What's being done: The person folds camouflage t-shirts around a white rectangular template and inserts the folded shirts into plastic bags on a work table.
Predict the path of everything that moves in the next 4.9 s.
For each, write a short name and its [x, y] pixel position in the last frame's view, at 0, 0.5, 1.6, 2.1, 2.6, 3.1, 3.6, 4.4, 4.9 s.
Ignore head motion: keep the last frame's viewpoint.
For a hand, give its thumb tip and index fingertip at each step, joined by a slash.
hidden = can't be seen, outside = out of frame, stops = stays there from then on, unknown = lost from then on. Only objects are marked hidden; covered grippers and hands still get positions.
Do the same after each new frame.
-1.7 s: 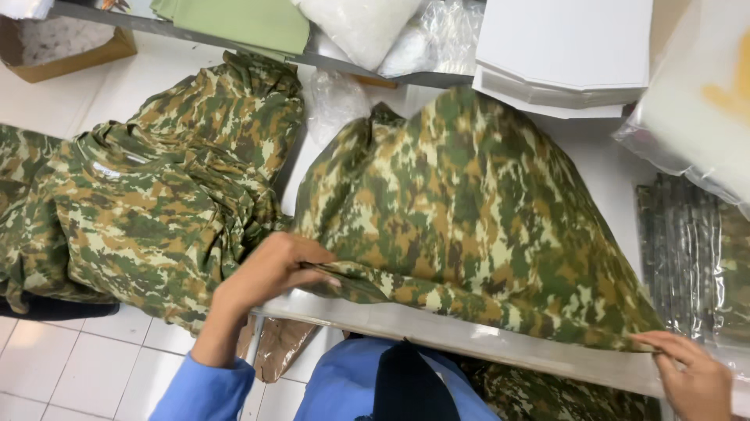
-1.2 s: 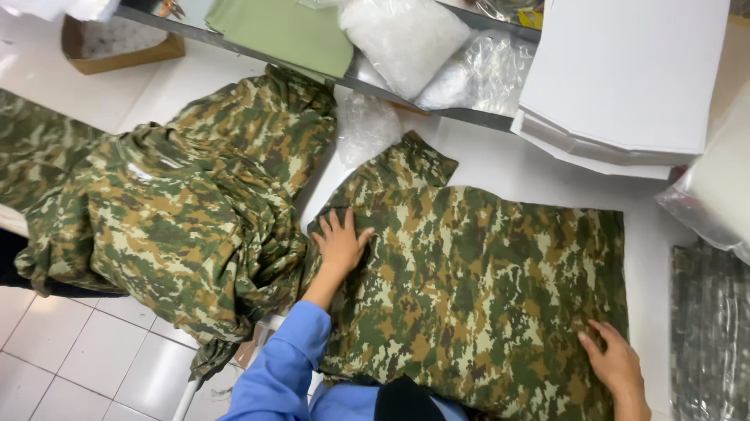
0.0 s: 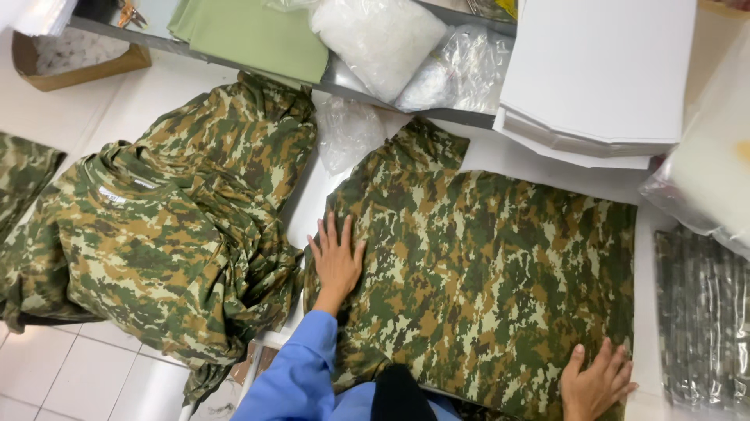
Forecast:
white cardboard template: [600, 64] [600, 64] [596, 47] [508, 241] [509, 259] [424, 258] [421, 258] [415, 258] [413, 241]
left hand: [364, 247]/[348, 222] [373, 274]/[359, 251] [440, 331]/[447, 321] [399, 278]/[407, 261] [402, 319]/[386, 286] [335, 317]/[320, 294] [322, 307]/[327, 311] [318, 310]/[319, 311] [353, 327]/[362, 312]
right hand: [583, 353]/[610, 348] [575, 291]/[593, 284] [592, 124]/[586, 130] [582, 272]/[672, 263] [568, 317]/[586, 299] [484, 324]/[501, 303] [480, 330]/[500, 306] [469, 327]/[490, 314] [432, 378]/[433, 375]

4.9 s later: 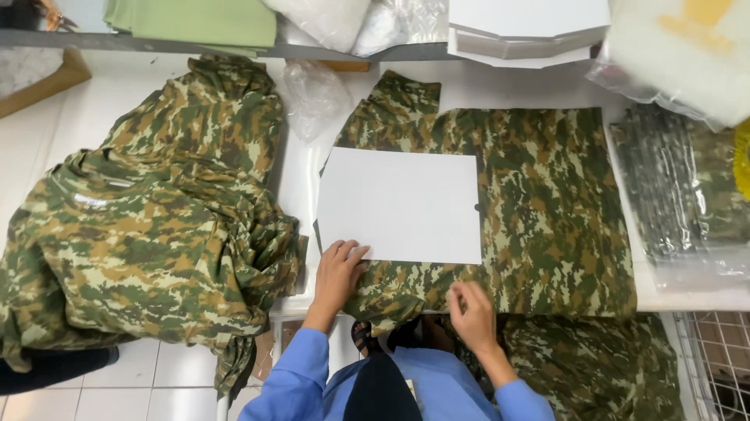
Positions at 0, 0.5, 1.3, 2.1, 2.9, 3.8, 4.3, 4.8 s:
camouflage t-shirt: [490, 210] [487, 212] [492, 191] [491, 192] [485, 174] [482, 182] [480, 187] [475, 197]
left hand: [364, 272]/[368, 255] [360, 262]/[364, 257] [350, 232]/[334, 226] [394, 186]/[390, 180] [370, 170]/[356, 162] [376, 92]/[368, 82] [377, 123]/[380, 115] [365, 225]/[363, 223]
right hand: [448, 297]/[447, 296] [409, 324]/[415, 332] [613, 294]/[605, 290] [613, 213]/[623, 213] [432, 207]/[440, 198] [557, 99]/[559, 86] [590, 154]/[584, 148] [414, 207]/[407, 204]

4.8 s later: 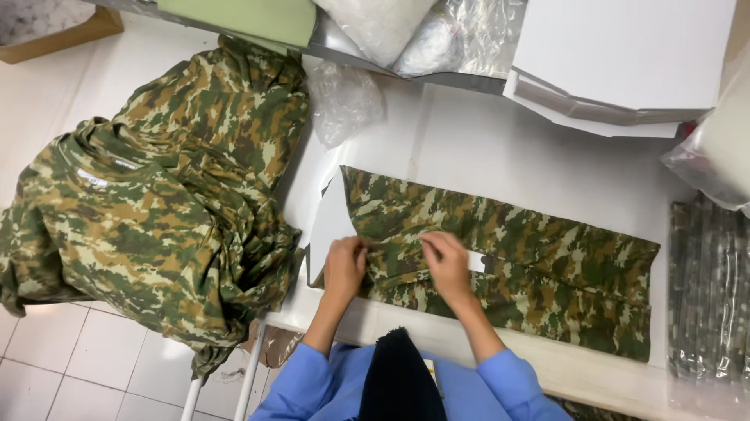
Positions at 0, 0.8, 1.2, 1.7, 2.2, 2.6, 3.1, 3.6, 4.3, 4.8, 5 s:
camouflage t-shirt: [492, 260] [494, 266] [488, 260] [419, 242] [420, 240] [456, 269] [448, 262] [459, 266] [475, 265] stops
small clear plastic clip: hidden hidden hidden hidden hidden [336, 180] [326, 216] [337, 215] [380, 217] [416, 220] [416, 220]
left hand: [367, 257]/[365, 253] [355, 231]/[358, 233] [359, 234]/[355, 233] [357, 235]/[357, 234] [351, 239]/[355, 235] [354, 243]/[343, 233] [357, 237]/[339, 226] [355, 236]/[338, 230] [383, 238]/[377, 211] [464, 283]/[470, 256] [466, 278]/[472, 263]
right hand: [424, 251]/[417, 245] [366, 257]/[363, 241] [362, 255]/[361, 245] [364, 98]/[347, 106] [344, 89]/[344, 90] [363, 193]/[360, 186] [351, 221]/[347, 227] [355, 221]/[359, 227] [451, 255]/[451, 234] [625, 304]/[658, 314] [613, 308]/[628, 317]

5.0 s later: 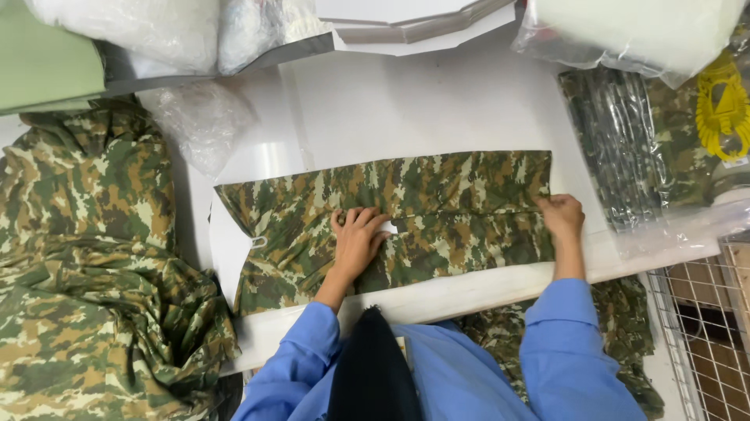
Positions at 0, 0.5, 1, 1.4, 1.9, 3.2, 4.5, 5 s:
camouflage t-shirt: [398, 225] [353, 226] [332, 225] [323, 230] [318, 219] [339, 211] [351, 223] [351, 223]
white cardboard template: [229, 246] [229, 246] [229, 246] [239, 263] [274, 289] [359, 298] [406, 297] [406, 297]
left hand: [390, 240]/[388, 224] [374, 262]/[378, 245] [356, 264]/[360, 279] [352, 301]/[358, 309] [341, 289]/[329, 292] [297, 300]/[289, 302] [377, 297]/[379, 261] [378, 296]/[380, 263]
right hand: [532, 199]/[548, 200] [405, 201]/[444, 164] [239, 263]/[254, 231] [326, 186]/[321, 166] [336, 202]/[327, 167] [410, 281]/[416, 277] outside outside

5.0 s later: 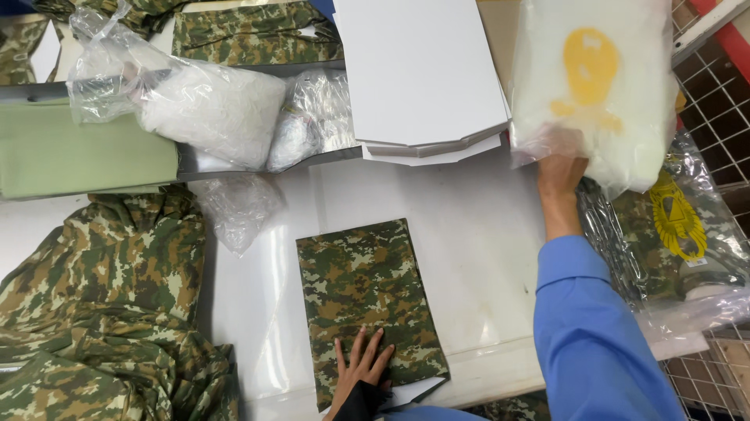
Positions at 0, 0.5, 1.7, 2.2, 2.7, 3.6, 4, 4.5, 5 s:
clear plastic bag with yellow emblem: [592, 84] [605, 88] [613, 91] [607, 79] [615, 86] [490, 282] [387, 322] [360, 304] [354, 263]
left hand: [392, 385]/[397, 349] [391, 381]/[391, 349] [435, 323]/[448, 315] [407, 329]/[421, 321] [418, 333]/[427, 322] [371, 312]/[397, 311] [330, 348]/[326, 334] [286, 298]/[268, 280] [393, 275]/[390, 268]
right hand: [550, 123]/[552, 134] [558, 117]/[556, 119] [567, 149]/[561, 144] [616, 123]/[615, 129] [712, 96]/[668, 69] [403, 330]/[403, 322] [430, 261]/[428, 247] [441, 271]/[440, 262] [400, 345]/[392, 340]

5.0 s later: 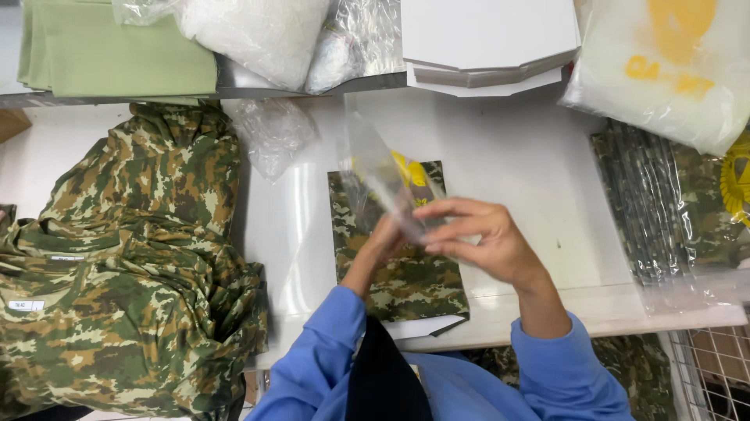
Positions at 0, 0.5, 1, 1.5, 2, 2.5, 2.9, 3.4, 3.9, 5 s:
clear plastic bag with yellow emblem: [387, 181] [406, 199] [403, 206] [396, 229] [417, 222] [428, 215] [394, 226] [407, 210] [423, 251] [365, 141]
left hand: [423, 202]/[419, 200] [320, 276]/[358, 246] [389, 251]/[383, 255] [347, 249]/[347, 245] [453, 280]/[457, 265] [488, 332]/[489, 325] [411, 323]/[408, 304] [400, 295]/[411, 301] [379, 316]/[377, 278] [334, 201]/[338, 194]
right hand: [428, 257]/[422, 249] [387, 275]/[386, 272] [421, 236]/[415, 243] [445, 230]/[442, 225] [400, 247]/[401, 201] [395, 237]/[429, 189] [389, 267]/[395, 240] [392, 277]/[396, 247] [416, 335]/[408, 308] [421, 189]/[421, 164]

